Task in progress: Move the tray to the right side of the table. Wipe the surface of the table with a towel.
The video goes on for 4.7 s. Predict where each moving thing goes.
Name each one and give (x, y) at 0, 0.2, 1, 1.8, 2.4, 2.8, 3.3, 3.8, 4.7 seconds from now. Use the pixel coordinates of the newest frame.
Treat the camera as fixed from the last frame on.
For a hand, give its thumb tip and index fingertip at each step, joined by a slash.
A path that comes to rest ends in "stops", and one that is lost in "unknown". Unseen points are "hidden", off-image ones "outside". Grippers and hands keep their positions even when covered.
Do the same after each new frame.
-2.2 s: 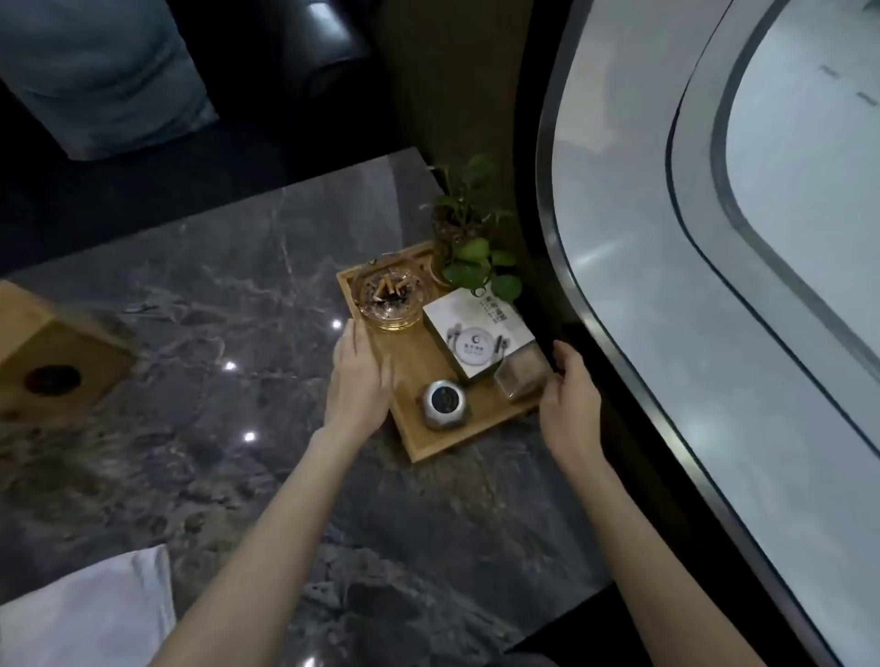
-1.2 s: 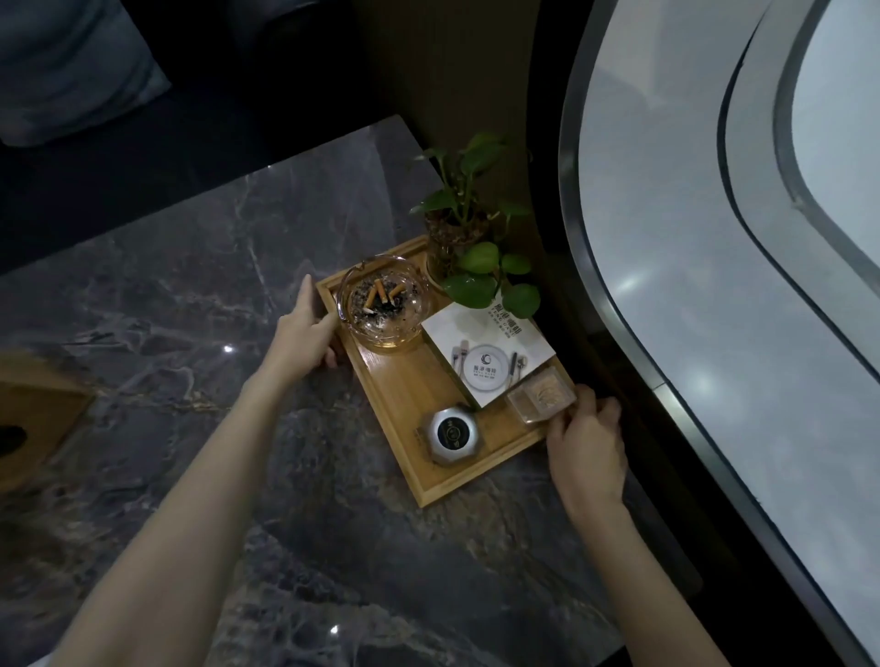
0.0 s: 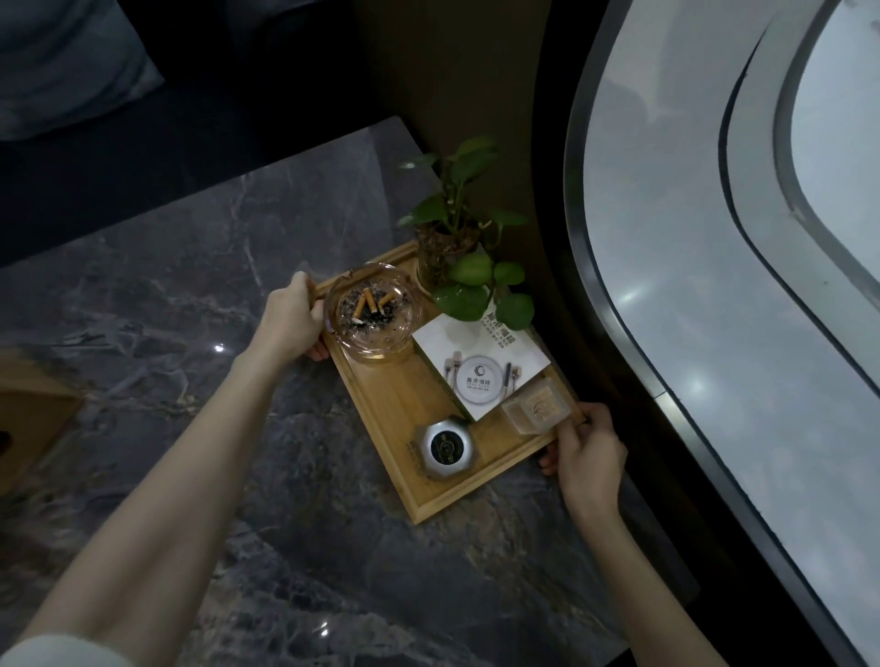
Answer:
wooden tray with items: (443, 377) (429, 383) (235, 487) (237, 516) (231, 517) (224, 510) stops
white folded towel: outside outside outside outside outside outside outside outside (443, 476)
left hand: (321, 296)/(320, 299) (300, 303)/(299, 305) (40, 419)/(42, 423) (90, 426)/(88, 433) (79, 439)/(87, 409) outside outside outside (401, 475)/(378, 431)
right hand: (566, 413)/(565, 409) (556, 415)/(555, 411) (385, 498)/(383, 502) (357, 559)/(356, 561) (349, 559)/(355, 569) outside/(168, 656) outside/(42, 649) outside (466, 471)/(447, 449)

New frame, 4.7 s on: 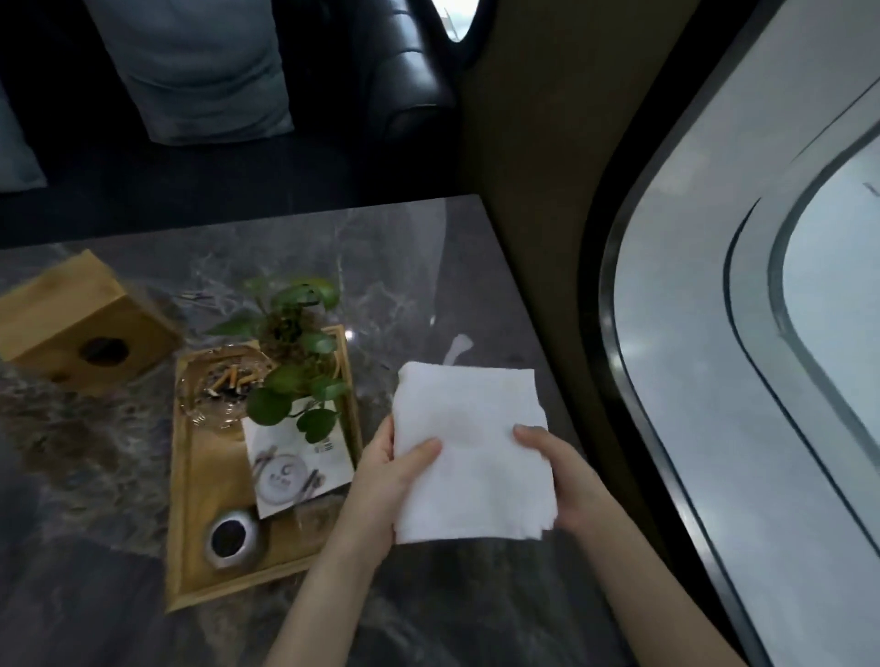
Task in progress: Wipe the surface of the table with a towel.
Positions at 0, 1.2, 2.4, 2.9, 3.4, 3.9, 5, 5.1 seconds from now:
white folded towel: (472, 451) (461, 332) (444, 434) (508, 311) (446, 371) (458, 468) (494, 543) (473, 560)
left hand: (444, 436)/(431, 403) (429, 421)/(397, 385) (430, 488)/(397, 442) (444, 553)/(414, 505) (444, 566)/(417, 514) (446, 563)/(418, 511) (438, 579)/(406, 525) (427, 578)/(406, 527)
right hand: (497, 440)/(475, 438) (435, 358)/(438, 322) (452, 445)/(447, 434) (496, 324)/(489, 333) (419, 407)/(417, 362) (446, 508)/(429, 459) (512, 531)/(477, 519) (501, 549)/(457, 534)

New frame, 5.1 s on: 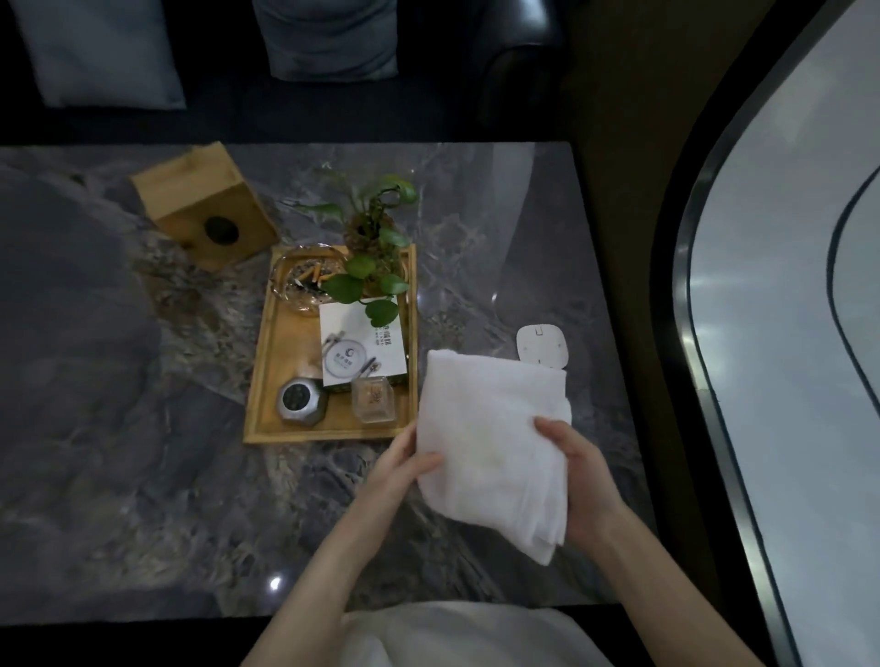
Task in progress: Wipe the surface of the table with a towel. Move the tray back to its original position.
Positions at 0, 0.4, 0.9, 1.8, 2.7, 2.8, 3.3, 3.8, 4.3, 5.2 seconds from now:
wooden tray with items: (335, 342) (335, 342) (335, 342) (335, 342) (337, 344) (338, 343) (340, 347) (401, 326) (511, 329) (526, 325)
white folded towel: (495, 447) (318, 480) (166, 426) (173, 412) stops
left hand: (451, 454)/(440, 418) (247, 493)/(271, 468) (104, 414)/(110, 401) (240, 316)/(247, 311) (273, 327)/(258, 328) (273, 325)/(258, 328) (268, 322)/(259, 333) (327, 293)/(319, 305) (441, 292)/(430, 303) (462, 294)/(451, 298)
right hand: (522, 428)/(485, 421) (328, 459)/(322, 454) (196, 400)/(204, 398) (350, 301)/(350, 313) (400, 329)/(419, 324) (401, 327)/(421, 320) (424, 346)/(423, 310) (486, 332)/(489, 323) (600, 333)/(598, 327) (607, 324)/(595, 340)

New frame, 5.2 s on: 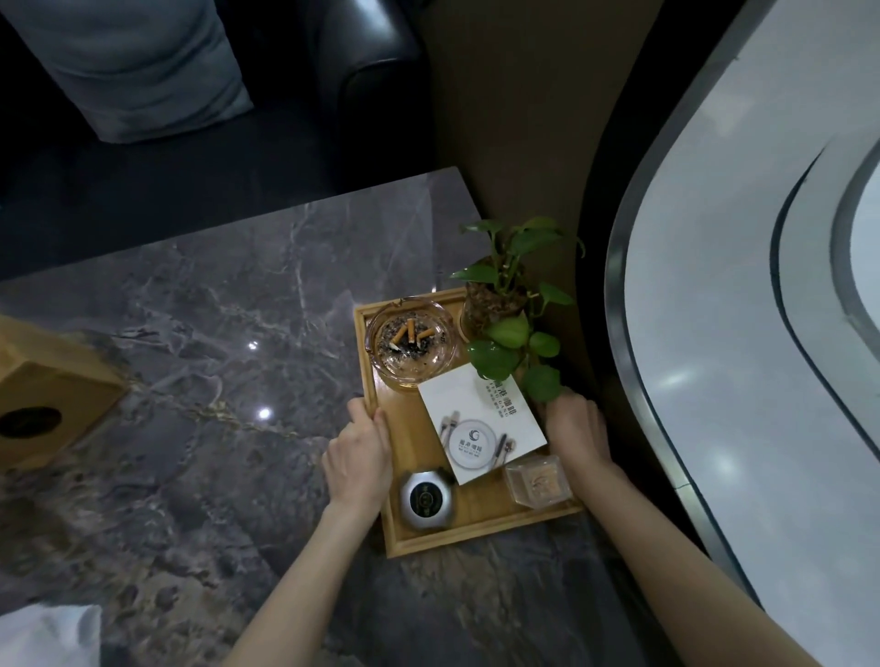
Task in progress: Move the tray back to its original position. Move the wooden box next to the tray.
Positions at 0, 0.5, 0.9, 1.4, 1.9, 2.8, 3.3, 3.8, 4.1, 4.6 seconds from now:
wooden tray with items: (463, 418) (458, 422) (460, 424) (471, 411) (477, 403) (479, 395) stops
wooden tissue box: (50, 392) (50, 392) (50, 392) (50, 392) (50, 392) (50, 392) (50, 392) (50, 392) (50, 392) (71, 381)
left hand: (377, 407)/(367, 411) (383, 409)/(365, 409) (384, 435)/(368, 419) (403, 433)/(385, 413) (405, 423)/(387, 403) (407, 415)/(394, 405) (292, 477)/(284, 479) outside outside outside
right hand: (554, 390)/(545, 406) (570, 495)/(581, 486) (549, 503)/(539, 516) (587, 481)/(580, 490) (587, 477)/(580, 482) (584, 473)/(573, 483) (394, 481)/(411, 484) (78, 415)/(93, 384) (49, 393)/(89, 348) (67, 396)/(66, 363)

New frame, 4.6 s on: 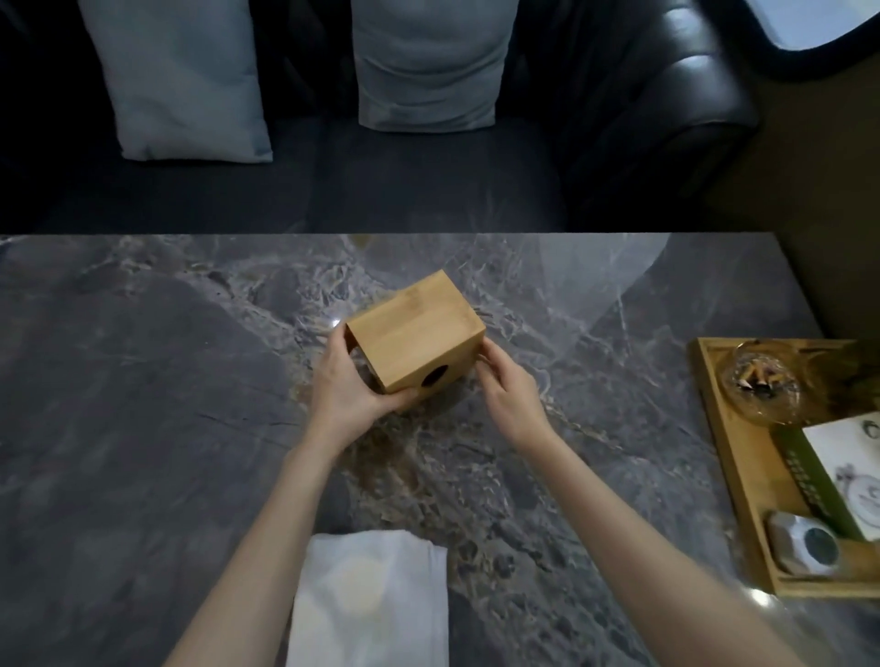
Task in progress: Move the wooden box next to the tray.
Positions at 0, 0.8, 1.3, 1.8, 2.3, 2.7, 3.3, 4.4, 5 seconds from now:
wooden tissue box: (417, 337) (682, 473) outside outside outside outside outside outside outside
left hand: (420, 389)/(359, 317) (763, 623)/(659, 461) outside outside outside outside outside outside outside
right hand: (478, 357)/(471, 327) (831, 576)/(815, 532) outside outside outside outside outside outside outside

